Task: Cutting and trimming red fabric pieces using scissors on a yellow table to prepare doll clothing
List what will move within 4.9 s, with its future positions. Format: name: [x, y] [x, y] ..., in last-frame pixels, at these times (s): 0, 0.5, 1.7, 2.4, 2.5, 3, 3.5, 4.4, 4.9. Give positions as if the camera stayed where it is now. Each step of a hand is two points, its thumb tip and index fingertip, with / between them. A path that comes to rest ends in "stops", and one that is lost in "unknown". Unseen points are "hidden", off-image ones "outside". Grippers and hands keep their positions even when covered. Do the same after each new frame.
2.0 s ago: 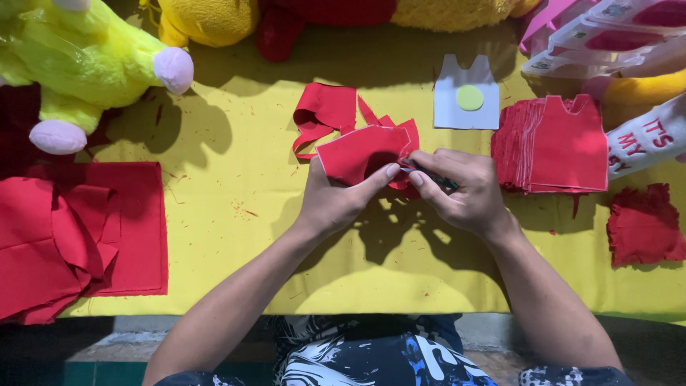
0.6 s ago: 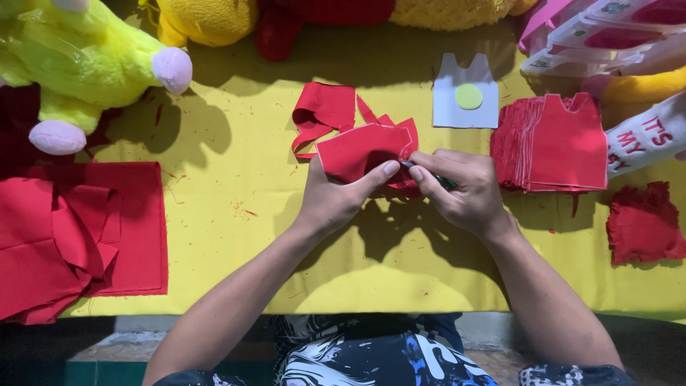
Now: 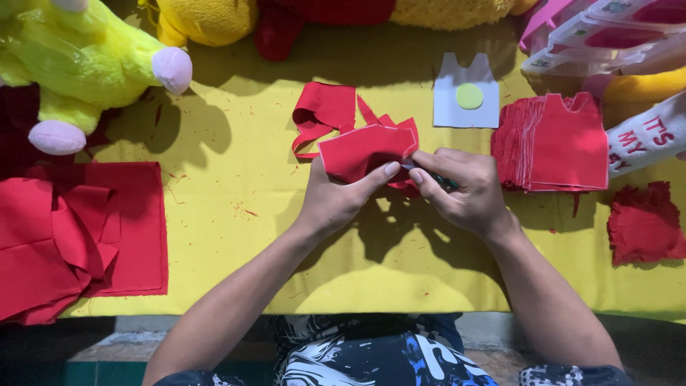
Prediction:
red vest-shaped fabric piece: [366, 151] [368, 152] [369, 154] [369, 154] [369, 153] [387, 158] [395, 211] [390, 196] [389, 195]
small green-handled thread snips: [431, 175] [432, 176] [431, 173] [432, 171] [436, 170] [457, 162] [446, 176] [443, 173] [430, 178]
left hand: [401, 166]/[393, 145] [404, 170]/[392, 153] [404, 164]/[388, 148] [401, 160]/[387, 144] [402, 161]/[388, 145] [382, 157]/[391, 141] [414, 202]/[405, 185] [399, 182]/[399, 174] [395, 174]/[396, 168]
right hand: [416, 170]/[404, 157] [416, 171]/[405, 158] [419, 166]/[405, 156] [417, 164]/[405, 157] [422, 155]/[407, 146] [427, 165]/[430, 165] [414, 198]/[415, 194] [433, 182]/[422, 147] [411, 179]/[409, 157]

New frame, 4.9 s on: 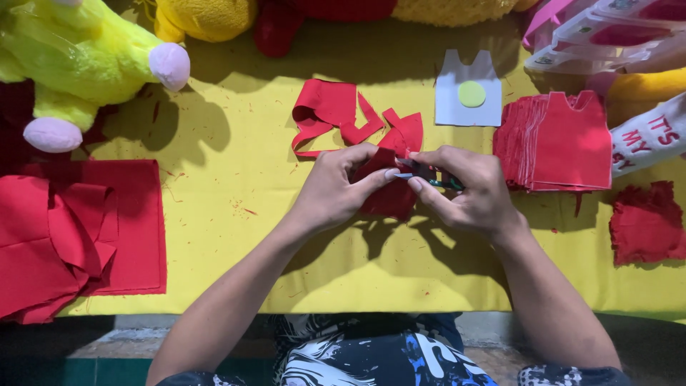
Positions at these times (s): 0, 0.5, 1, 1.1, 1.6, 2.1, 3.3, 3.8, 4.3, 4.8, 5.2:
red vest-shaped fabric piece: [390, 194] [393, 194] [393, 194] [392, 194] [395, 190] [395, 187] [391, 175] [384, 170] [398, 179] stops
small green-handled thread snips: [432, 177] [432, 176] [432, 176] [432, 176] [434, 175] [434, 175] [430, 171] [417, 166] [434, 175] stops
left hand: [397, 173]/[398, 167] [398, 173]/[402, 165] [402, 175]/[405, 165] [401, 174]/[405, 164] [400, 172]/[404, 167] [392, 170]/[398, 158] [387, 156]/[387, 143] [384, 145]/[383, 135] [394, 167]/[400, 153] [400, 174]/[402, 161] [397, 171]/[400, 161]
right hand: [413, 179]/[411, 156] [414, 173]/[411, 163] [415, 173]/[410, 165] [415, 174]/[411, 166] [417, 169]/[411, 164] [416, 172]/[411, 163] [406, 169]/[409, 145] [402, 165]/[402, 145] [414, 171]/[412, 154] stops

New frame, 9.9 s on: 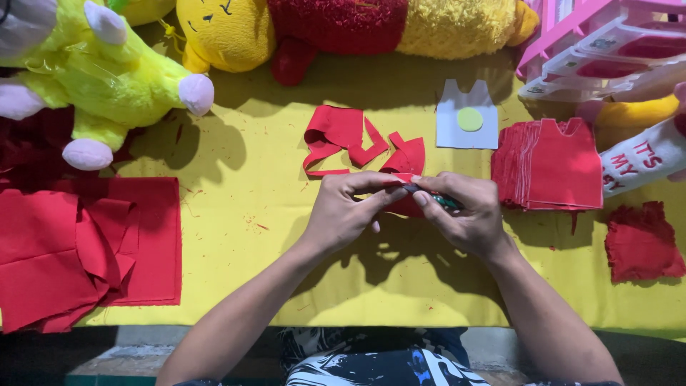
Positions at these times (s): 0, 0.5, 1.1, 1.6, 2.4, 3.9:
small green-handled thread snips: [433, 196] [435, 196] [435, 196] [434, 197] [449, 178] [456, 180]
right hand: [416, 191]/[411, 182] [417, 192]/[413, 182] [416, 191]/[412, 182] [416, 191]/[411, 183] [436, 180]/[426, 159] [423, 185]/[427, 178]

